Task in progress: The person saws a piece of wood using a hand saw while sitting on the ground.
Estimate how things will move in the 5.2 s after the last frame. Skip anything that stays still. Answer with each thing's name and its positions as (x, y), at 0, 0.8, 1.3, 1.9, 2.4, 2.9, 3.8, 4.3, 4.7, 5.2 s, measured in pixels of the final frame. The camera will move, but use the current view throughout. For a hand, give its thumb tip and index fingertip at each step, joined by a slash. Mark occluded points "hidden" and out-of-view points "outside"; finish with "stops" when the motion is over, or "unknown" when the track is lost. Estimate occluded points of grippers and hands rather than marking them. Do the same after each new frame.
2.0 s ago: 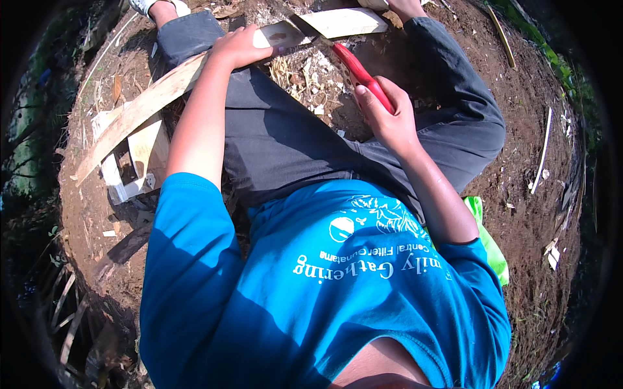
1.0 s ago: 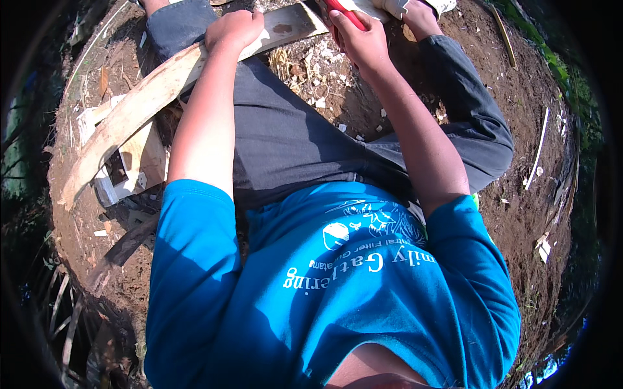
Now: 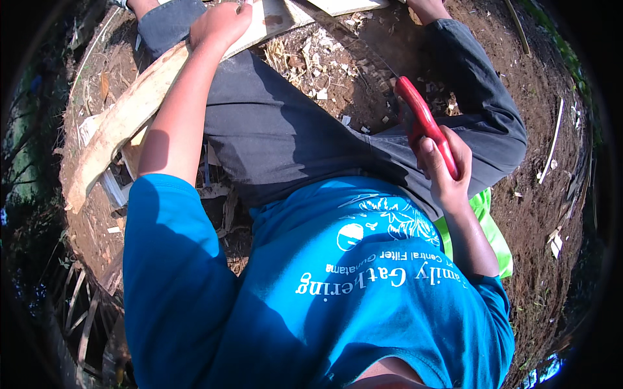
red-handled hand saw: (400, 81) (330, 28) (357, 47) (386, 56) (404, 73) (393, 88) (367, 45) (333, 23) (352, 25) (377, 30)
long pale wooden plank: (171, 64) (174, 64) (179, 62) (175, 71) (163, 77) (163, 62) (167, 69) (172, 61) (170, 56) (176, 62)
left hand: (249, 3)/(236, 18) outside/(231, 6) outside/(236, 4) (251, 1)/(235, 9) (272, 19)/(234, 13) (247, 8)/outside outside (278, 19)/(259, 5) outside outside
right hand: (423, 142)/(417, 144) (344, 80)/(353, 84) (376, 104)/(367, 108) (415, 136)/(403, 136) (423, 149)/(406, 146) (406, 175)/(396, 177) (360, 12)/(358, 3) outside/(339, 9) (352, 46)/(350, 57) (347, 17)/(349, 36)

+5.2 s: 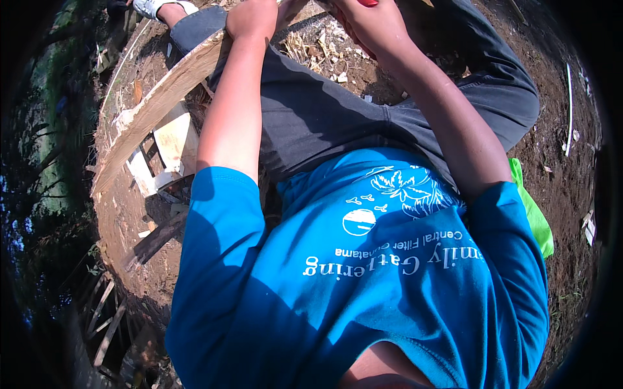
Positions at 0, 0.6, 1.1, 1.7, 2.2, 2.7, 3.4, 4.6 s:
red-handled hand saw: (362, 2) (316, 6) (364, 26) (318, 16) (355, 23) (328, 4) outside outside
long pale wooden plank: (202, 60) (195, 60) (196, 68) (195, 63) (197, 62) (198, 70) (201, 53) (213, 48)
left hand: outside/(273, 1) (267, 8)/(263, 6) (264, 7)/(264, 7) (262, 4)/(261, 6) (269, 10)/(265, 4) (257, 15)/(257, 14) (262, 14)/(256, 5) (263, 4)/(264, 6)
right hand: outside/(342, 13) (322, 42)/(331, 47) (397, 68)/(399, 85) (311, 41)/(318, 39) (380, 72)/(386, 89) (300, 1)/outside (308, 32)/(313, 25) (308, 4)/(313, 11)

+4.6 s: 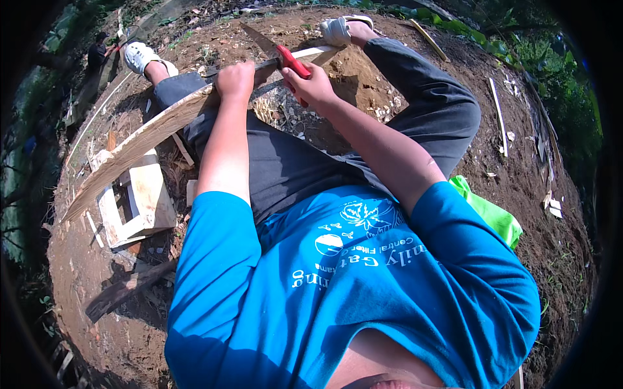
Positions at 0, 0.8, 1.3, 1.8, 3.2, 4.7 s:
red-handled hand saw: (281, 52) (305, 78) (302, 68) (284, 67) (295, 72) (281, 60)
long pale wooden plank: (197, 102) (187, 104) stops
right hand: (282, 68)/(284, 75) (315, 111)/(317, 121) (315, 84)/(317, 99) (285, 89)/(288, 95) (306, 101)/(308, 109) (292, 86)/(297, 91)

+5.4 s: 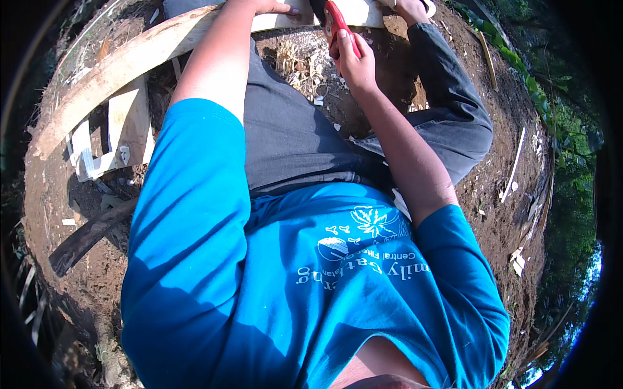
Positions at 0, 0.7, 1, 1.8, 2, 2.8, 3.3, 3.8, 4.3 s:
red-handled hand saw: (330, 7) (331, 11) (350, 33) (334, 22) (332, 33) (340, 25) (336, 27) (376, 63) (334, 48)
long pale wooden plank: (187, 31) (194, 30) (191, 31) (197, 30) (201, 25) stops
left hand: (287, 11)/(275, 2) (261, 25)/outside (273, 27)/(264, 6) (280, 23)/(263, 10) (289, 23)/(272, 10) (288, 23)/(271, 15) (289, 23)/(271, 13) (288, 26)/(280, 14) (284, 28)/(268, 1)
right hand: (339, 32)/(333, 43) (340, 34)/(336, 49) (357, 67)/(356, 85) (337, 44)/(337, 60) (336, 66)/(333, 76) (351, 52)/(349, 70) (346, 67)/(345, 76) (384, 91)/(385, 107) (334, 79)/(332, 81)

